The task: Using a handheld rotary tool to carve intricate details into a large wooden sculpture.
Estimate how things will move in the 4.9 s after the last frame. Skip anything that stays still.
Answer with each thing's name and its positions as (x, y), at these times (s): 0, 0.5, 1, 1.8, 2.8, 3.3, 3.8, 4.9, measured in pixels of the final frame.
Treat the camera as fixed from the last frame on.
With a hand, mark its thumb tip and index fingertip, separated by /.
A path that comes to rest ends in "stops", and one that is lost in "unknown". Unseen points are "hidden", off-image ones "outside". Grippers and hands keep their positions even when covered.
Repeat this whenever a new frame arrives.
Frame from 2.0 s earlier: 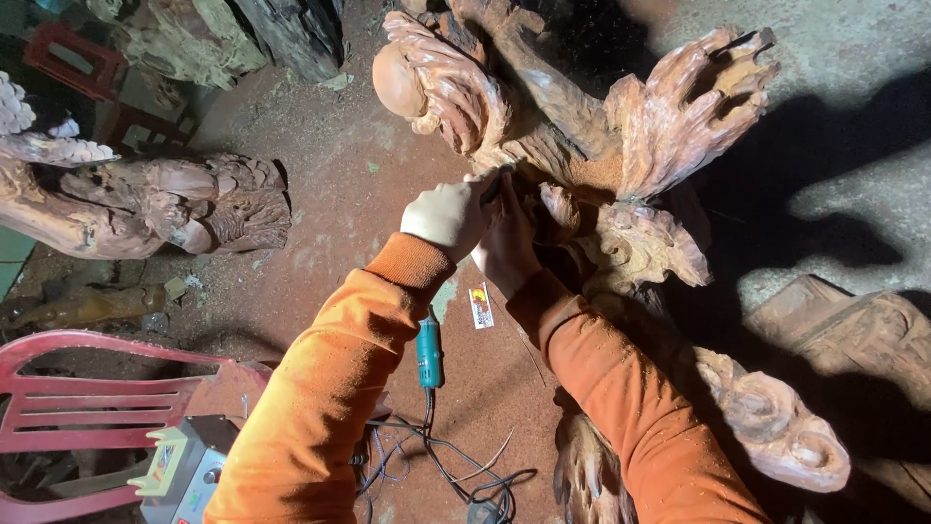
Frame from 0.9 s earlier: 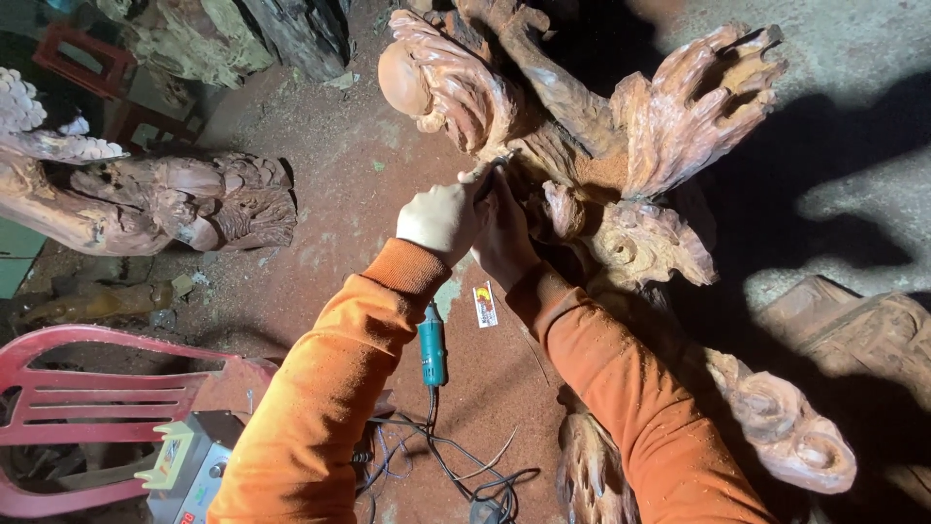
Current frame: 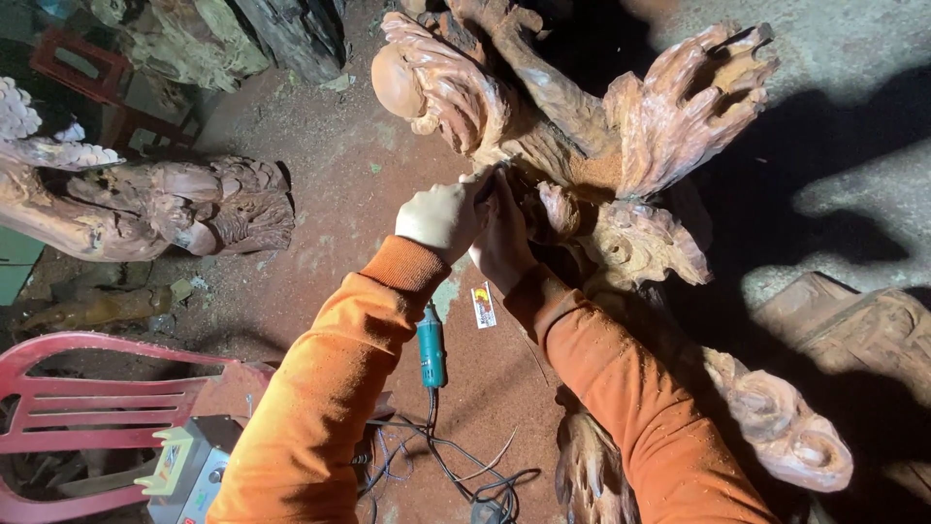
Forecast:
black rotary carving handpiece: (484, 191) (488, 197) (493, 194) (481, 187) (502, 201) (502, 202) (504, 205) (506, 221)
left hand: (485, 209)/(480, 176) (487, 211)/(482, 182) (491, 211)/(491, 182) (470, 196)/(466, 179) (484, 200)/(483, 201) (483, 201)/(485, 204) (481, 204)/(482, 202) (500, 229)/(497, 215)
right hand: (489, 168)/(470, 180) (499, 171)/(470, 175) (507, 175)/(477, 172) (487, 162)/(456, 159) (506, 176)/(483, 178) (507, 180)/(484, 185) (501, 181)/(475, 188) (517, 199)/(498, 198)

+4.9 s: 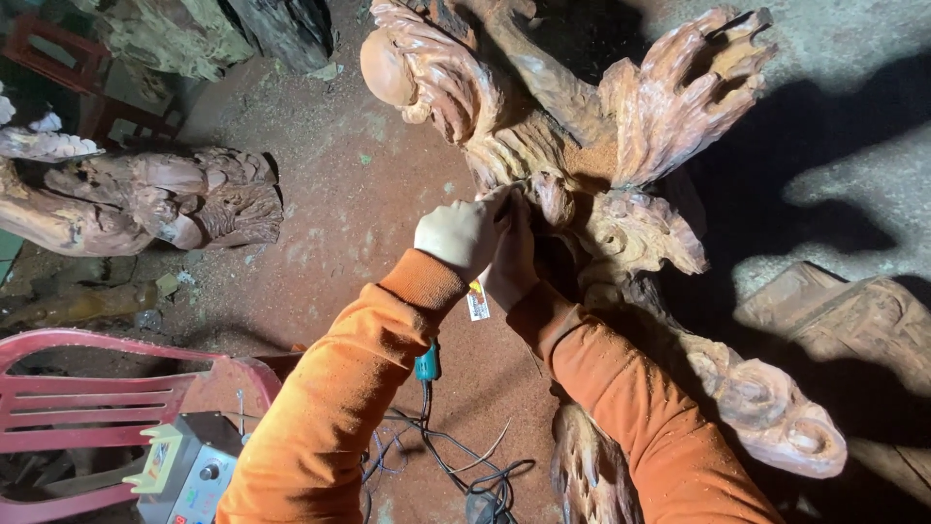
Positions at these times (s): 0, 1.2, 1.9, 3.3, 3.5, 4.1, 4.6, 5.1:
black rotary carving handpiece: (502, 211) (511, 220) (508, 219) (481, 270) (490, 257) (502, 245) stops
left hand: (496, 220)/(493, 205) (511, 235)/(511, 200) (506, 237)/(505, 198) (478, 296)/(467, 257) (487, 279)/(477, 243) (488, 268)/(486, 232) (490, 268)/(489, 235) (485, 268)/(481, 233)
right hand: (512, 189)/(493, 189) (521, 201)/(506, 205) (514, 199)/(504, 199) (489, 237)/(477, 255) (500, 228)/(489, 235) (518, 219)/(511, 225) stops

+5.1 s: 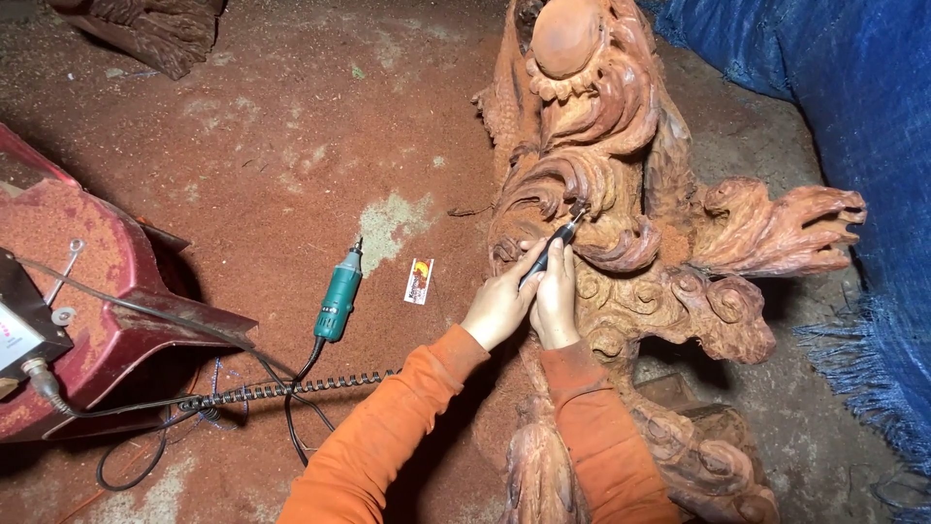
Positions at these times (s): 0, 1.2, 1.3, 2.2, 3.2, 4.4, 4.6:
black rotary carving handpiece: (547, 255) (524, 272) (519, 274) (558, 234) (528, 283) (521, 257) (519, 257)
left hand: (541, 273)/(548, 239) (524, 291)/(526, 254) (517, 296)/(520, 258) (537, 253)/(543, 225) (516, 303)/(523, 276) (507, 266)/(517, 241) (497, 272)/(509, 245)
right hand: (562, 242)/(546, 240) (541, 254)/(527, 258) (531, 253)/(521, 265) (561, 220)/(569, 239) (525, 266)/(535, 282) (543, 238)/(540, 257) (540, 239)/(538, 258)

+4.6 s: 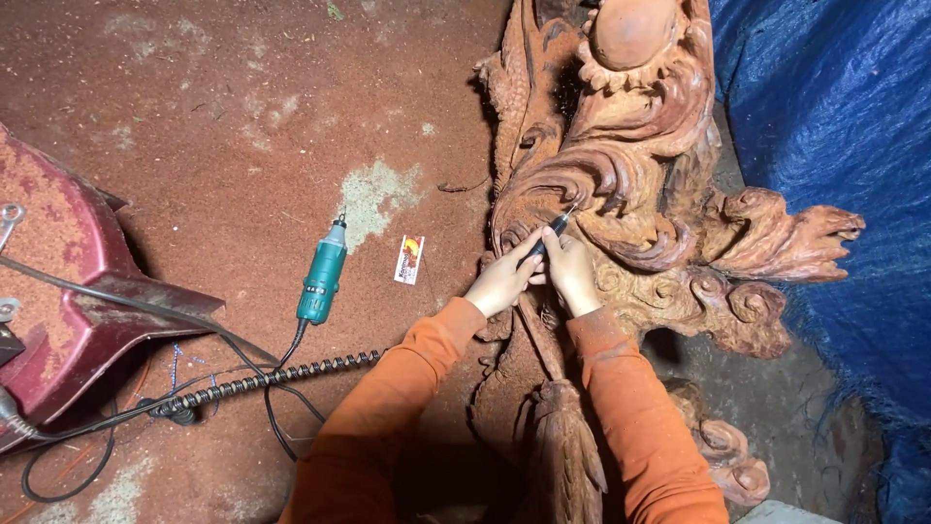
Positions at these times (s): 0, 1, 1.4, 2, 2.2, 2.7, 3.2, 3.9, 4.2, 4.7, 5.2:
black rotary carving handpiece: (543, 245) (535, 249) (540, 282) (642, 394) (646, 393) (635, 330) (620, 315) (619, 314) (620, 316) (618, 313) (672, 359)
left hand: (534, 262)/(543, 235) (531, 263)/(538, 235) (530, 301)/(540, 269) (660, 421)/(624, 349) (678, 420)/(642, 378) (662, 340)/(609, 306) (653, 332)/(600, 296) (650, 328)/(601, 290) (654, 330)/(604, 291) (650, 327)/(599, 288) (708, 400)/(708, 360)
right hand: (558, 226)/(551, 245) (545, 232)/(540, 252) (545, 266)/(536, 281) (635, 344)/(644, 376) (622, 336)/(612, 362) (610, 288)/(616, 308) (593, 283)/(601, 304) (596, 285)/(602, 306) (596, 286)/(606, 308) (597, 283)/(603, 302) (653, 337)/(641, 340)

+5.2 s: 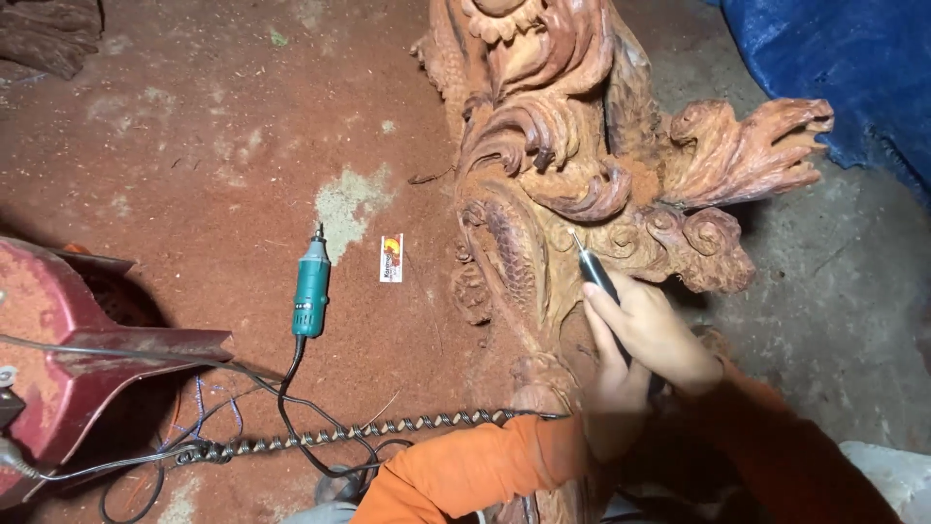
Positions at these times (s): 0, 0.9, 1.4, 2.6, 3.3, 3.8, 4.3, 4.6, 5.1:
black rotary carving handpiece: (614, 306) (595, 292) stops
left hand: (654, 343)/(647, 301) (611, 314)/(568, 273) (613, 308)/(571, 271) (612, 317)/(572, 273) (606, 313)/(566, 277) (606, 315)/(567, 276) (610, 311)/(570, 269) stops
right hand: (589, 287)/(588, 292) (577, 252)/(583, 280) (579, 251)/(591, 279) (570, 251)/(590, 275) (564, 252)/(588, 278) (566, 251)/(587, 276) (570, 245)/(590, 271) stops

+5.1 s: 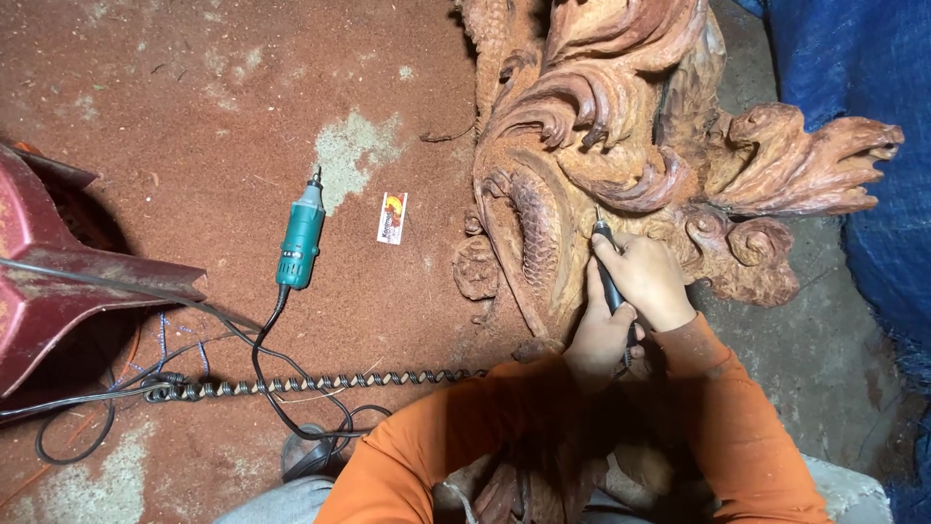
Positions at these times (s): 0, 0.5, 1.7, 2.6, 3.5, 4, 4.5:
right hand: (595, 236)/(611, 264) (592, 236)/(609, 264) (583, 238)/(592, 258) (592, 245)/(604, 269) stops

